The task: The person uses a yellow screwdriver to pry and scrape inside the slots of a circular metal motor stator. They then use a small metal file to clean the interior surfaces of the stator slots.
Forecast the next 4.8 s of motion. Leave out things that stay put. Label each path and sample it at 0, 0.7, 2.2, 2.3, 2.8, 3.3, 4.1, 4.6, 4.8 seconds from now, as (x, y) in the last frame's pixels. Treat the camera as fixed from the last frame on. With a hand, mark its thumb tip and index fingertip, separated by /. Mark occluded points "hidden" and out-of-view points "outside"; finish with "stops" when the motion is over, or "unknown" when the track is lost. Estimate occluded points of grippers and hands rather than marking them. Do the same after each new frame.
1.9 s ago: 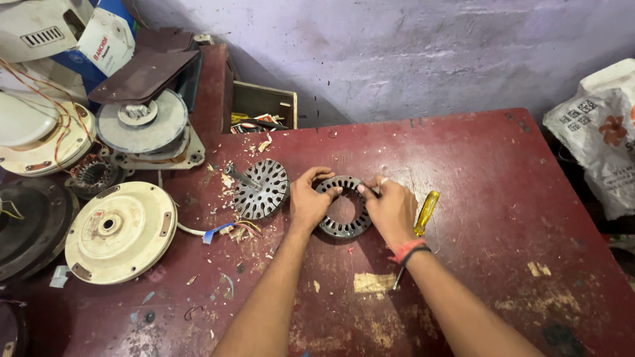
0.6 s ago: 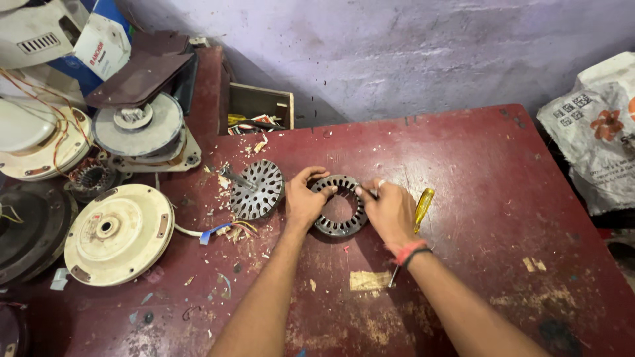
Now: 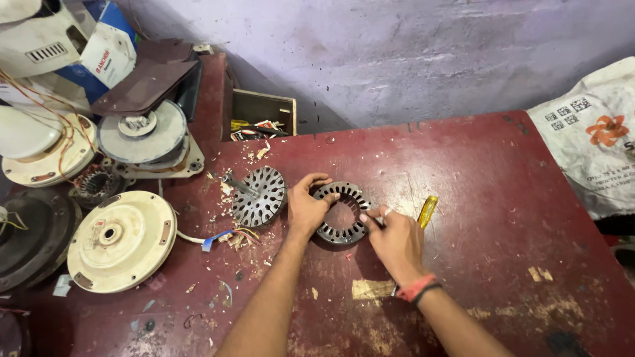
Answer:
small dark metal file: (376, 220) (372, 209) (368, 196) (362, 193) (370, 204) (374, 219) (363, 188) (416, 188) (383, 197)
left hand: (337, 195)/(326, 177) (336, 193)/(327, 175) (335, 192)/(325, 174) (336, 193)/(326, 175) (335, 193)/(325, 175) (335, 193)/(325, 175) (333, 197)/(324, 176) (325, 191)/(317, 165) (326, 188)/(325, 164)
right hand: (363, 208)/(369, 206) (362, 206)/(363, 211) (359, 199)/(365, 198) (353, 193)/(360, 191) (358, 200)/(364, 199) (360, 208)/(367, 207) (356, 187)/(360, 184) (415, 181)/(417, 190) (382, 190)/(386, 192)

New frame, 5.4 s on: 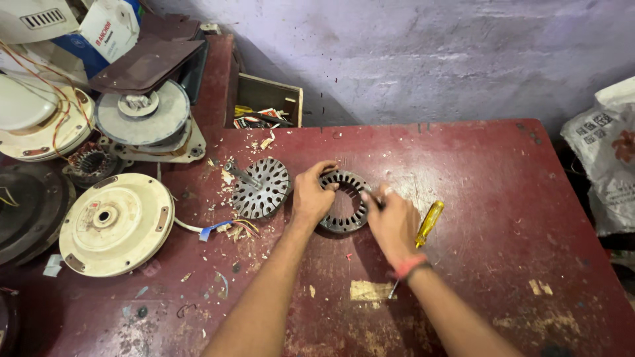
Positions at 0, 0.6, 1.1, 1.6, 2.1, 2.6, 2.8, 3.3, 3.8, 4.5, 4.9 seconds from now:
small dark metal file: (376, 199) (373, 193) (371, 183) (375, 193) (381, 209) (380, 209) (370, 185) (371, 188) (377, 200) (367, 179) (366, 178)
right hand: (367, 197)/(373, 201) (363, 192)/(371, 194) (364, 184)/(373, 188) (366, 191)/(374, 194) (367, 197)/(374, 198) (366, 200)/(375, 204) (361, 188)/(372, 190) (361, 186)/(370, 190) (362, 188)/(371, 192) (361, 183)/(366, 188) (358, 180)/(368, 185)

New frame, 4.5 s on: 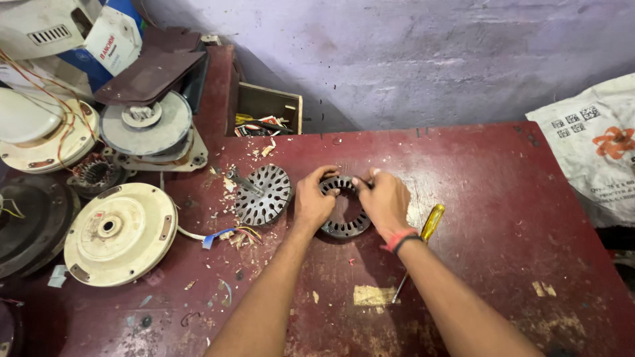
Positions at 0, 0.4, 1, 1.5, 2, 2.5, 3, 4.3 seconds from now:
small dark metal file: (365, 183) (364, 183) (380, 218) (381, 218) (379, 203) (375, 199) (376, 209) (374, 208)
right hand: (360, 187)/(364, 193) (357, 185)/(366, 190) (367, 206)/(372, 209) (365, 204)/(375, 208) (368, 205)/(375, 210) (368, 203)/(377, 206) (363, 202)/(373, 204) (362, 208)/(369, 213)

